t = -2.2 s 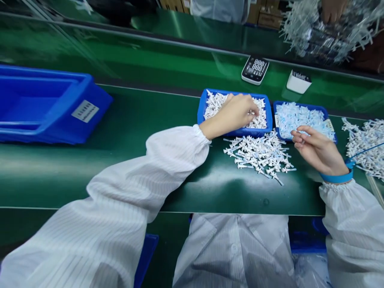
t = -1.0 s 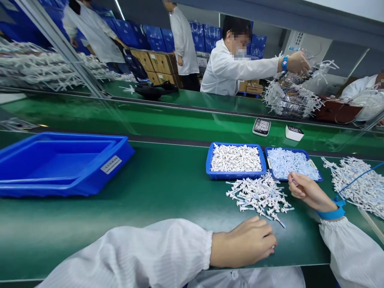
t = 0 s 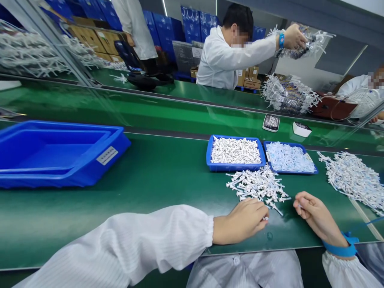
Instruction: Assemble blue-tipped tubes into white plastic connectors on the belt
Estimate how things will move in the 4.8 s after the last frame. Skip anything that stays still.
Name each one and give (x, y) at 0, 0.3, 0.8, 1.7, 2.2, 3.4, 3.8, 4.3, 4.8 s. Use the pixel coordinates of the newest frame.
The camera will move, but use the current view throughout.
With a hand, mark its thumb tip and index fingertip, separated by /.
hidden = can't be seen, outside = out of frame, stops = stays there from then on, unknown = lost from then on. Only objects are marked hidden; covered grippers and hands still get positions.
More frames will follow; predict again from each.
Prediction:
white plastic connector: (266, 218) (266, 219) (265, 217) (270, 215) (271, 217) (274, 220) (275, 222) hidden hidden
blue-tipped tube: (299, 206) (295, 206) (288, 206) (280, 214) (277, 216) (279, 215) hidden hidden hidden
left hand: (266, 224)/(263, 220) (266, 224)/(263, 222) (267, 221)/(265, 218) (269, 219)/(270, 216) (271, 218)/(269, 218) (274, 222)/(269, 223) (275, 220)/(268, 224) (274, 218)/(266, 221) (244, 149)/(245, 143)
right hand: (297, 197)/(295, 199) (298, 200)/(299, 212) (291, 203)/(288, 206) (273, 216)/(273, 216) (275, 216)/(275, 220) (280, 214)/(277, 220) (281, 215)/(276, 223) (288, 218)/(283, 228) unknown

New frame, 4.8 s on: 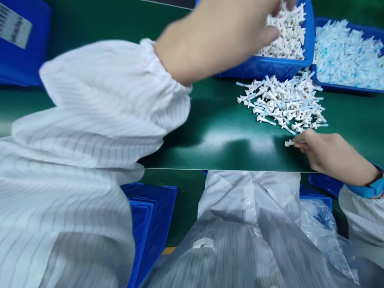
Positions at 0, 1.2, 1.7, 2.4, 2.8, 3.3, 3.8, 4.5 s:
blue-tipped tube: hidden (330, 139) (305, 145) (310, 144) (315, 145) (298, 150) (297, 148) hidden
left hand: outside/(278, 11) outside/(285, 15) (289, 145)/(277, 143) (286, 155)/(281, 144) (287, 155)/(283, 148) (287, 153)/(284, 150) (291, 153)/(280, 152) (292, 154)/(281, 152)

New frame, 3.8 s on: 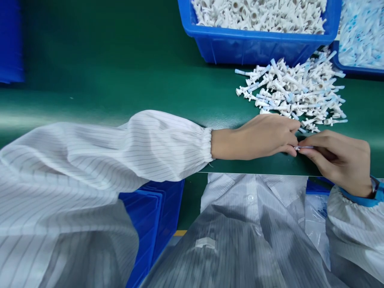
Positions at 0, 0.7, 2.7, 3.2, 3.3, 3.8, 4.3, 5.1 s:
blue-tipped tube: hidden hidden hidden hidden hidden (335, 149) (333, 142) (321, 156)
right hand: (300, 149)/(299, 151) (303, 146)/(302, 152) (332, 115)/(320, 107) (358, 130)/(355, 113) (344, 142)/(345, 132) (329, 154)/(336, 142) (329, 149)/(335, 139) (322, 158)/(317, 142)

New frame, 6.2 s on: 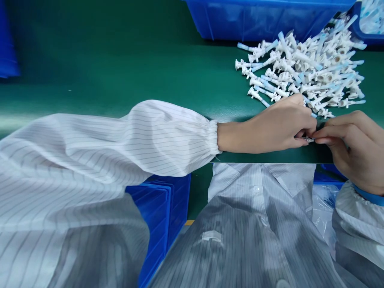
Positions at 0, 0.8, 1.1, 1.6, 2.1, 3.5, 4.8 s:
left hand: (309, 141)/(301, 142) (307, 138)/(296, 146) (307, 137)/(298, 144) (307, 136)/(296, 141) (305, 136)/(299, 130) (290, 28)/(297, 16) (294, 27)/(288, 31)
right hand: (316, 135)/(313, 139) (318, 137)/(311, 143) (320, 140)/(309, 147) (322, 140)/(306, 147) (308, 133)/(294, 136) (362, 40)/(359, 39) outside

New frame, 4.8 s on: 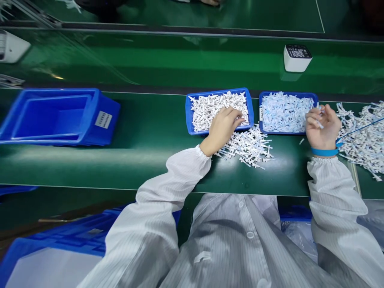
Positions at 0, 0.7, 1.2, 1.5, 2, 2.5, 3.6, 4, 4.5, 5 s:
bunch of blue-tipped tubes: (319, 124) (314, 138) (310, 148) (307, 154) (299, 175) (296, 176) (291, 179) (289, 181) (293, 182) (289, 180)
left hand: (242, 119)/(241, 118) (237, 118)/(244, 116) (253, 140)/(262, 137) (273, 180)/(279, 181) (276, 178)/(269, 175) (277, 175)/(271, 169) (277, 193)/(284, 199) (276, 204)/(284, 205) (271, 173)/(275, 169) (271, 173)/(272, 173)
right hand: (326, 104)/(320, 114) (307, 113)/(318, 120) (303, 118)/(310, 126) (310, 135)/(307, 148) (301, 161)/(292, 163) (292, 165)/(290, 160) (293, 172)/(296, 179) (292, 178)/(287, 180) (286, 178)/(285, 176) (274, 174)/(277, 176)

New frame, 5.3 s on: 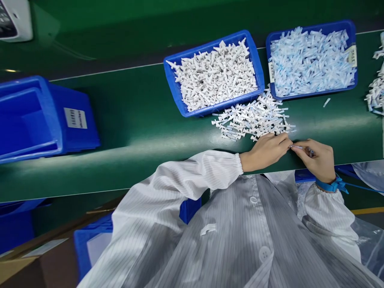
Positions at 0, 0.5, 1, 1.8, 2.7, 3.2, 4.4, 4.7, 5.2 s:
bunch of blue-tipped tubes: (311, 152) (313, 154) (315, 156) hidden (303, 157) (313, 159) hidden hidden hidden
left hand: (288, 147)/(286, 146) (289, 149)/(287, 149) (291, 152)/(290, 149) (292, 149)/(288, 153) (293, 150)/(288, 154) (293, 149)/(298, 148) (288, 145)/(285, 150) stops
right hand: (292, 148)/(291, 150) (293, 150)/(292, 151) (295, 151)/(292, 152) (294, 151)/(297, 159) (296, 152)/(295, 155) (300, 150)/(299, 151) (297, 147)/(296, 156) stops

